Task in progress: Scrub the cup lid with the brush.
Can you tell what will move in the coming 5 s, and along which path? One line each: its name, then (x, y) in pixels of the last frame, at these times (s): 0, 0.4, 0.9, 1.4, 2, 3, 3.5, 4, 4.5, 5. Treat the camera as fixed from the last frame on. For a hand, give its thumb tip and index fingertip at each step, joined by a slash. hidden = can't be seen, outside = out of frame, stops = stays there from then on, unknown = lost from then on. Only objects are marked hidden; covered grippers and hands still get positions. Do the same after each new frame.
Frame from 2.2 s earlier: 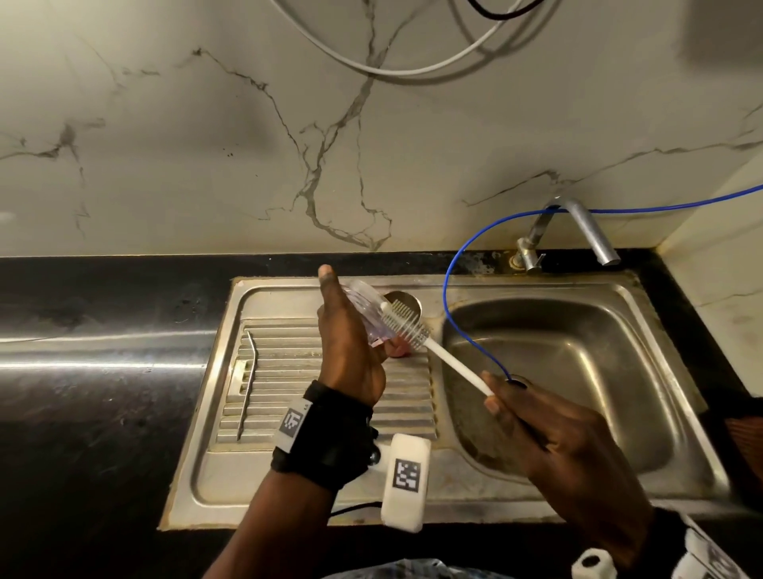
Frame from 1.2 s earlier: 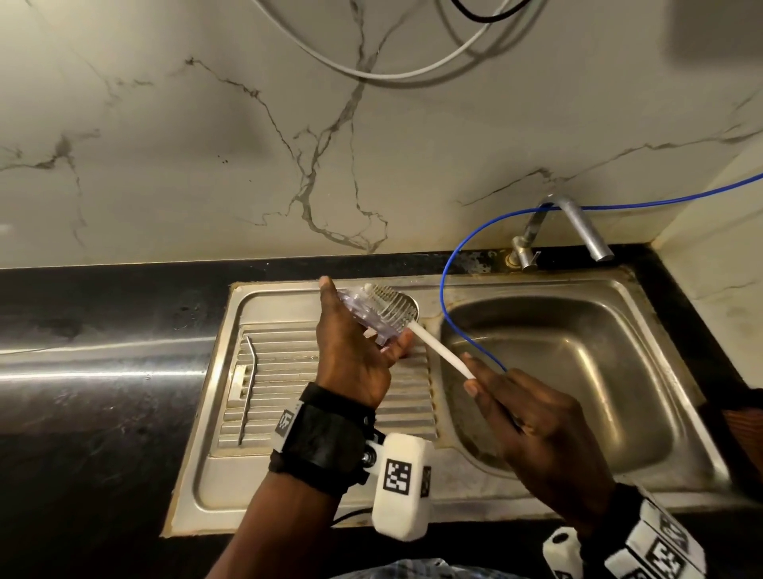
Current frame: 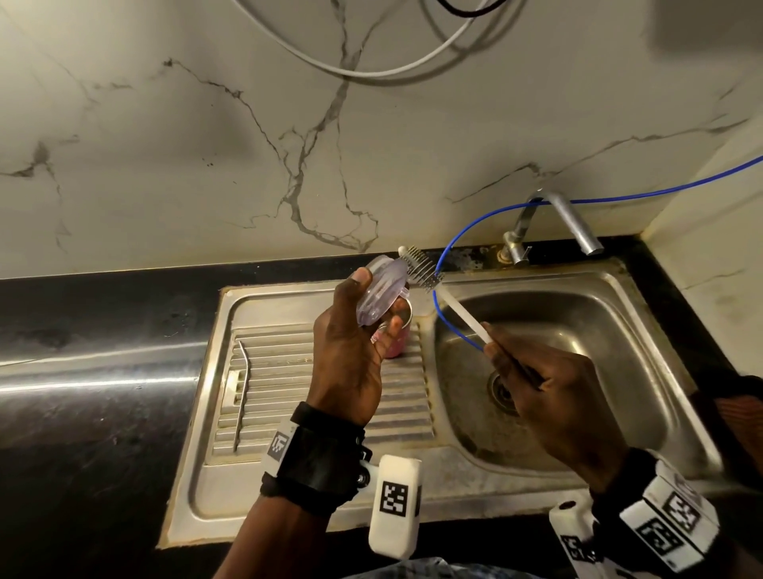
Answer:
clear plastic cup lid: (381, 290) (372, 289) (345, 280) (359, 282) (365, 286) (375, 289) (401, 299) (414, 301) (380, 308) (358, 292)
white and grey bottle brush: (471, 322) (466, 335) (456, 355) (445, 371) (448, 371) (457, 335) (466, 325) (473, 319) (479, 328) (467, 342)
left hand: (363, 280)/(395, 273) (344, 273)/(374, 261) (307, 265)/(372, 260) (329, 262)/(382, 268) (332, 263)/(379, 272) (356, 270)/(379, 269) (393, 292)/(392, 269) (407, 300)/(401, 273) (351, 276)/(395, 284) (328, 264)/(392, 285)
right hand: (496, 352)/(486, 320) (490, 361)/(478, 333) (482, 381)/(468, 358) (470, 393)/(454, 367) (476, 390)/(458, 363) (483, 368)/(467, 319) (488, 354)/(475, 308) (493, 349)/(484, 304) (510, 357)/(496, 313) (498, 375)/(482, 331)

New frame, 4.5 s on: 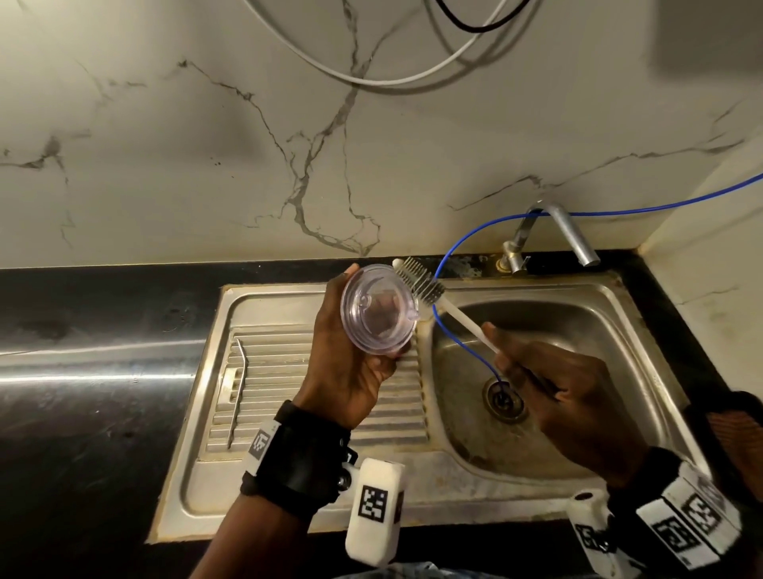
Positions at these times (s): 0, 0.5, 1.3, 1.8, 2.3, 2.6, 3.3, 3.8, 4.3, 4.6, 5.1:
clear plastic cup lid: (379, 309) (359, 293) (364, 287) (373, 284) (348, 284) (367, 293) (381, 307) (357, 300) (331, 289) stops
white and grey bottle brush: (476, 332) (464, 345) (459, 333) (441, 362) (431, 366) (424, 344) (434, 334) (420, 349) (426, 358) (445, 348) (437, 347)
left hand: (353, 276)/(395, 287) (331, 264)/(392, 287) (338, 260)/(393, 274) (341, 260)/(405, 277) (310, 261)/(379, 270) (321, 268)/(384, 274) (341, 270)/(390, 290) (327, 273)/(390, 291) (307, 267)/(354, 277) (293, 265)/(353, 268) (300, 263)/(353, 265)
right hand: (505, 361)/(493, 317) (493, 379)/(478, 334) (481, 370)/(472, 324) (480, 395)/(458, 343) (468, 404)/(449, 353) (452, 378)/(439, 329) (458, 368)/(448, 321) (446, 382)/(435, 333) (460, 387)/(444, 341) (470, 373)/(452, 333) (457, 371)/(440, 335)

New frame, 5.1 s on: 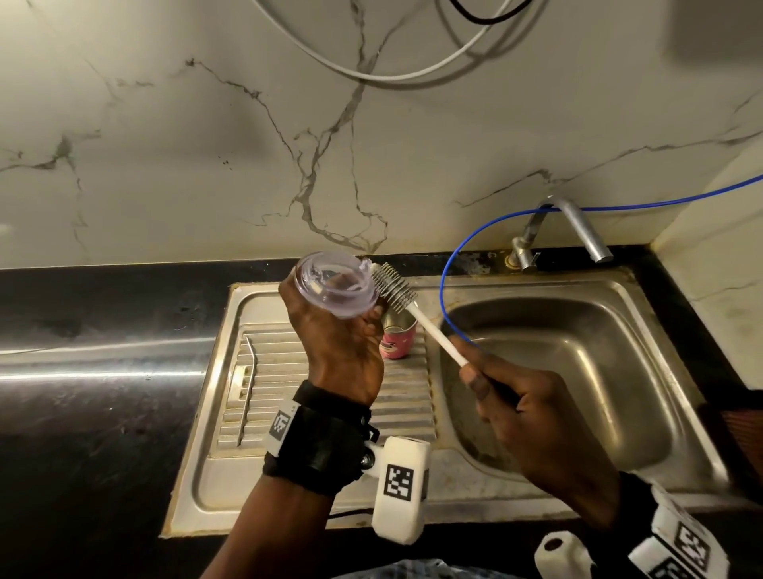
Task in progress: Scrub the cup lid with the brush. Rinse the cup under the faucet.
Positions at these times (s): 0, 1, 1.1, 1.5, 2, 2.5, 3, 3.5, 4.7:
clear plastic cup lid: (336, 283) (380, 301) (351, 288) (353, 288) (348, 293) (344, 293) (367, 316) (394, 388) (412, 394)
white and grey bottle brush: (447, 345) (451, 317) (430, 343) (430, 350) (435, 351) (446, 351) (442, 356) (504, 418) (671, 297)
left hand: (308, 262)/(362, 263) (347, 266)/(397, 291) (320, 260)/(378, 279) (321, 264)/(374, 277) (313, 270)/(364, 278) (318, 275)/(363, 269) (348, 298)/(371, 296) (399, 360)/(395, 369) (423, 409)/(393, 375)
right hand: (468, 370)/(450, 333) (472, 347)/(459, 307) (458, 369)/(440, 325) (456, 383)/(442, 334) (458, 383)/(444, 338) (471, 384)/(458, 343) (459, 382)/(446, 344) (522, 451)/(508, 420) (672, 304)/(676, 302)

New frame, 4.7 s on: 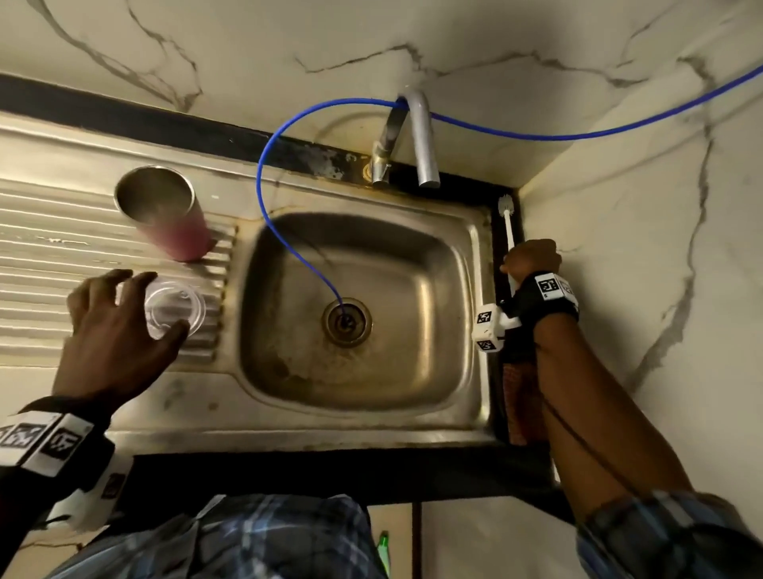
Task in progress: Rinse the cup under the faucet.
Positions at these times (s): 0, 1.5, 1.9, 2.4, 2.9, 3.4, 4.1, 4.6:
pink steel cup: (168, 216) (185, 200) (361, 241) (392, 248) stops
left hand: (188, 329)/(155, 282) (170, 209)/(157, 163) (334, 200)/(346, 215) (396, 164)/(380, 180) (389, 162)/(385, 180) (386, 161)/(384, 180) (386, 210)/(396, 231) (383, 203)/(397, 220)
right hand: (508, 256)/(515, 255) (188, 222)/(225, 168) (344, 238)/(369, 219) (379, 235)/(397, 227) (377, 230)/(393, 226) (377, 229)/(392, 221) (403, 221)/(395, 218) (396, 228)/(417, 198)

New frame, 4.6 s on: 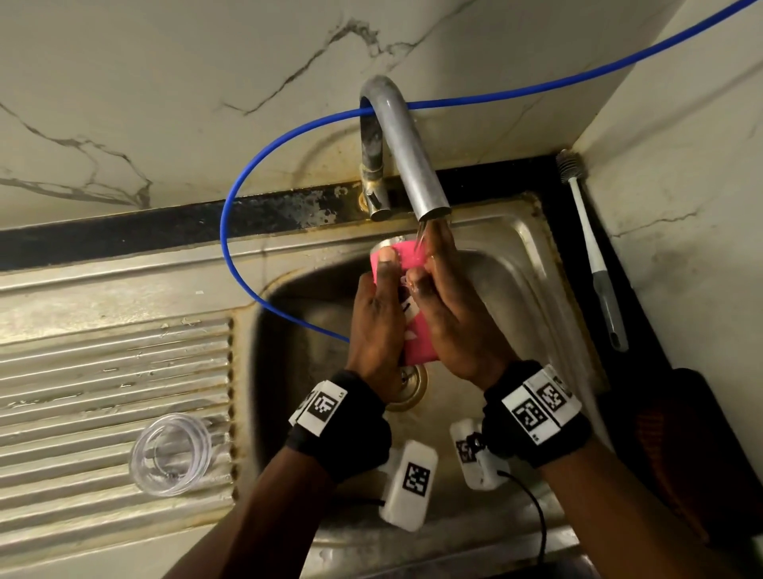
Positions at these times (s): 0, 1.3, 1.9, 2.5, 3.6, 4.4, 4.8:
pink steel cup: (405, 300) (392, 286) (418, 308) (409, 290) (419, 291) (404, 290) (401, 297)
left hand: (383, 246)/(413, 256) (373, 237)/(406, 244) (403, 257)/(418, 265) (386, 237)/(409, 249) (384, 231)/(411, 248) (364, 245)/(401, 258) (371, 248)/(403, 262)
right hand: (410, 275)/(429, 222) (401, 277)/(405, 225) (435, 220)/(422, 248) (416, 225)/(420, 230) (438, 208)/(428, 234) (384, 265)/(412, 221) (387, 242)/(406, 252)

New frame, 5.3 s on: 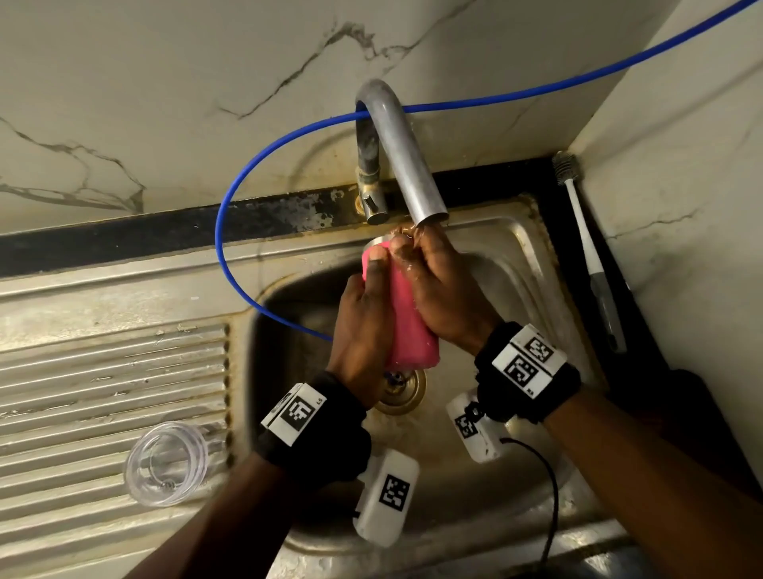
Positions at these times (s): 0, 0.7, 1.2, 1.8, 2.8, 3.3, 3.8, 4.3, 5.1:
pink steel cup: (403, 302) (393, 286) (383, 272) (401, 291) (392, 291) (404, 295) (399, 304) (383, 270) (394, 295)
left hand: (378, 251)/(410, 268) (358, 234)/(391, 245) (356, 226)/(394, 248) (368, 235)/(403, 256) (366, 247)/(405, 263) (370, 250)/(406, 257) (382, 247)/(403, 264) (361, 215)/(386, 235) (372, 235)/(389, 251)
right hand: (398, 238)/(390, 240) (387, 261)/(412, 212) (380, 296)/(376, 240) (405, 263)/(420, 211) (399, 289)/(395, 239) (412, 260)/(421, 217) (402, 242)/(402, 231) (386, 296)/(395, 239) (401, 282)/(407, 226)

